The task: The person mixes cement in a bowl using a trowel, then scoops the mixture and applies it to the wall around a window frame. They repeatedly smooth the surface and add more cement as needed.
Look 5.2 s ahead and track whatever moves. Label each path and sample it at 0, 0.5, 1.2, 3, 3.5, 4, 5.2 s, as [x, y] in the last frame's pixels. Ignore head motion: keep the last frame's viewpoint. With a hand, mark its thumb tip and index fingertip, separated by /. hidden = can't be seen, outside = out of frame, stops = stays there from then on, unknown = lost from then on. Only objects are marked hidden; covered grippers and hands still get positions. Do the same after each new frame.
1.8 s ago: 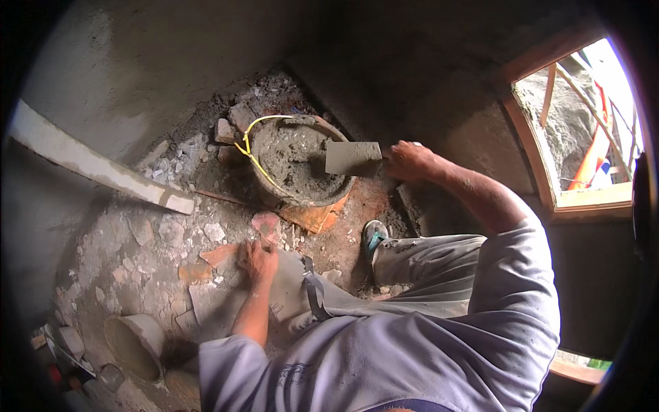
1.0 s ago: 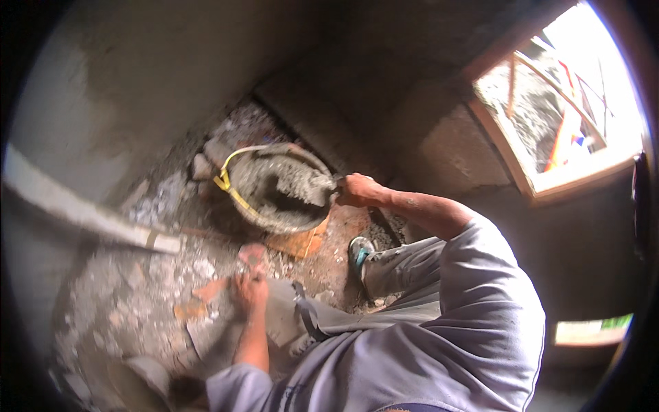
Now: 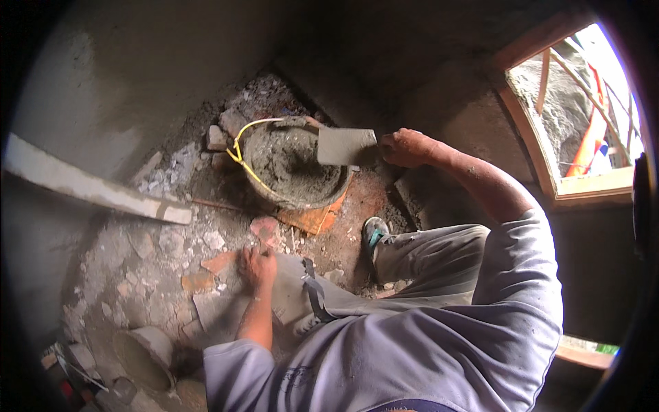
steel trowel with wooden handle: [360, 147] [312, 173] [264, 150] [325, 173] [279, 163] [345, 53] [319, 164]
right hand: [386, 154]/[387, 149] [326, 183]/[330, 175] [312, 154]/[307, 139] [343, 184]/[342, 179] [324, 165]/[324, 154] [362, 66]/[363, 61] [341, 174]/[340, 166]

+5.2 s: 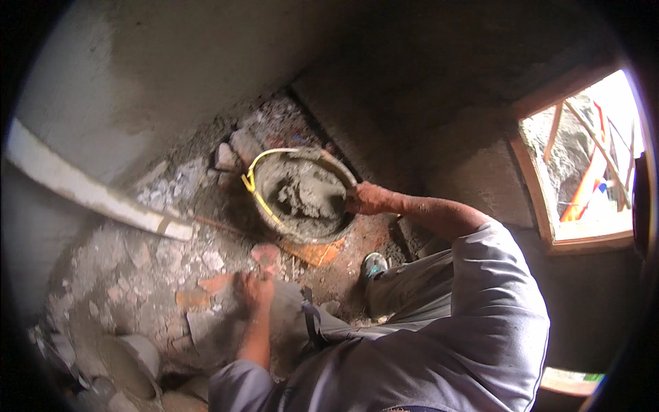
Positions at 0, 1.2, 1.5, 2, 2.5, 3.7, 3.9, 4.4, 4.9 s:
steel trowel with wooden handle: [332, 198] [342, 183] [326, 191] [325, 205] [319, 180] [330, 181] [343, 163] [331, 195] [336, 138]
right hand: [352, 210]/[352, 202] [368, 188]/[361, 181] [352, 192]/[346, 187] [332, 215]/[333, 210] [357, 190]/[353, 179] [349, 183]/[346, 179] [357, 175]/[354, 171] [352, 208]/[352, 194] [385, 156]/[374, 152]

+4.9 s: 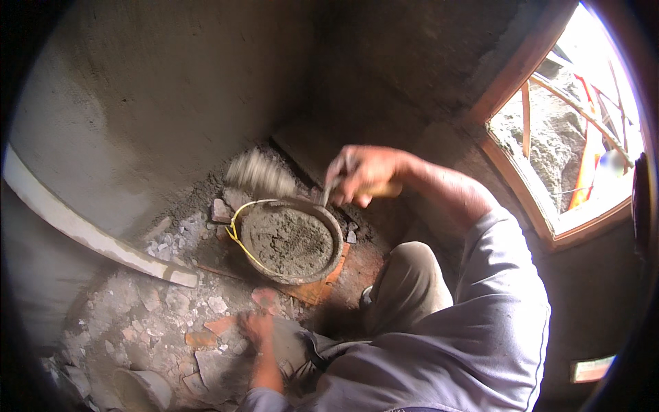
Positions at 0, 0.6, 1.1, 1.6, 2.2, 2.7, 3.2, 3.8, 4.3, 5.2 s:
steel trowel with wooden handle: [304, 183] [339, 226] [327, 230] stops
left hand: [264, 307]/[255, 311] [267, 303]/[257, 307] [279, 334]/[267, 328] [262, 366]/[261, 366] [264, 292]/[255, 290] [286, 248]/[271, 261] [277, 249]/[266, 256] [278, 251]/[268, 258] [275, 262]/[255, 236] [404, 334]/[388, 310]
right hand: [347, 193]/[339, 190] [368, 226]/[368, 219] [332, 228]/[324, 214] [337, 208]/[336, 192] [416, 383]/[420, 385] [443, 362]/[450, 362] [412, 401]/[412, 401] [479, 375]/[476, 374] outside outside

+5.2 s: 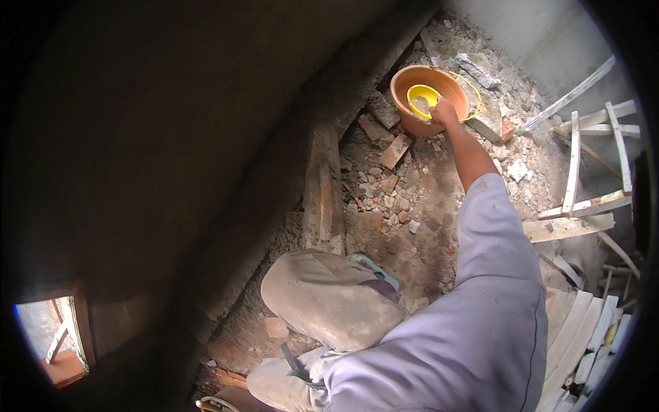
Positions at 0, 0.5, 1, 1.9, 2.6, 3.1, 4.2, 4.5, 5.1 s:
yellow plastic water scoop: [423, 101] [420, 99] [419, 92] [417, 78] [196, 315] outside [186, 406] outside [193, 383]
left hand: [272, 331]/[257, 334] [271, 326]/[261, 332] [268, 320]/[262, 325] [237, 335]/[242, 331] outside outside outside [216, 392]/[212, 383] [216, 381]/[221, 375]
right hand: [431, 108]/[437, 102] [426, 119]/[431, 114] [432, 99]/[441, 94] [438, 86]/[440, 82] [209, 269]/[196, 253] [186, 404]/[175, 398] [171, 382]/[162, 376] [185, 396]/[176, 397] [186, 354]/[178, 349]

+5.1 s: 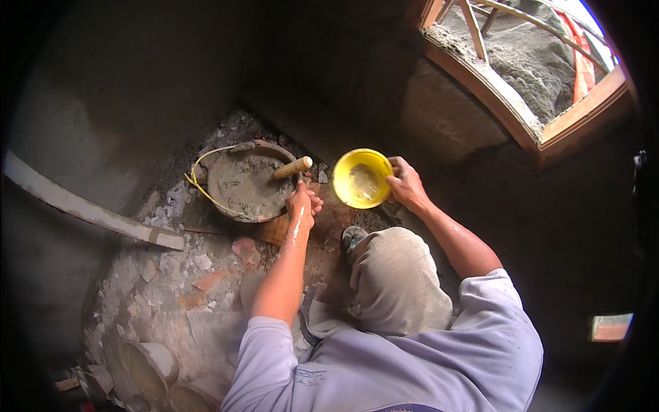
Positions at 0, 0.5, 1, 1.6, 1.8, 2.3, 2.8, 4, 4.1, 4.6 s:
yellow plastic water scoop: [364, 178] [359, 190] [444, 114] [406, 220] [406, 231] [425, 273] stops
left hand: [303, 180]/[310, 189] [301, 171]/[309, 176] [310, 194]/[314, 199] [227, 248]/[222, 246] [228, 245]/[227, 244] [230, 241]/[232, 241] [230, 247]/[231, 247] [222, 254]/[215, 257] [224, 250]/[216, 251] [216, 263]/[215, 262]
right hand: [387, 176]/[386, 162] [379, 192]/[378, 181] [452, 131]/[447, 136] [419, 231]/[418, 225] [418, 241]/[420, 235] [425, 260]/[433, 250] [432, 100]/[455, 98] [327, 165]/[325, 146] [312, 173]/[305, 151] [309, 164]/[310, 152]

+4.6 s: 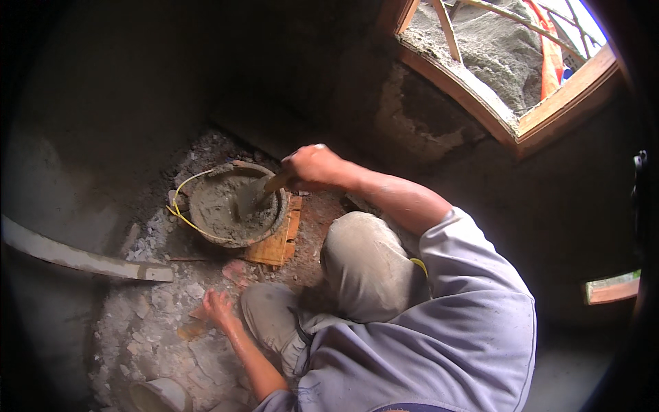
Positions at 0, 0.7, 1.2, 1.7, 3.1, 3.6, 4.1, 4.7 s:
steel trowel with wooden handle: [264, 192] [390, 74] [410, 53] [402, 64] [449, 84] [477, 89] [473, 83] [451, 67]
left hand: [212, 289]/[211, 288] [215, 290]/[215, 289] [218, 296]/[220, 295] [220, 296]/[221, 295] [217, 293]/[218, 293] [214, 301]/[216, 301] [214, 292]/[215, 292] [214, 304]/[218, 303]
right hand: [296, 181]/[294, 168] [406, 112]/[412, 91] [418, 96]/[420, 67] [413, 101]/[412, 73] [430, 127]/[448, 104] [475, 130]/[482, 111] [493, 124]/[484, 95] [463, 92]/[461, 77]

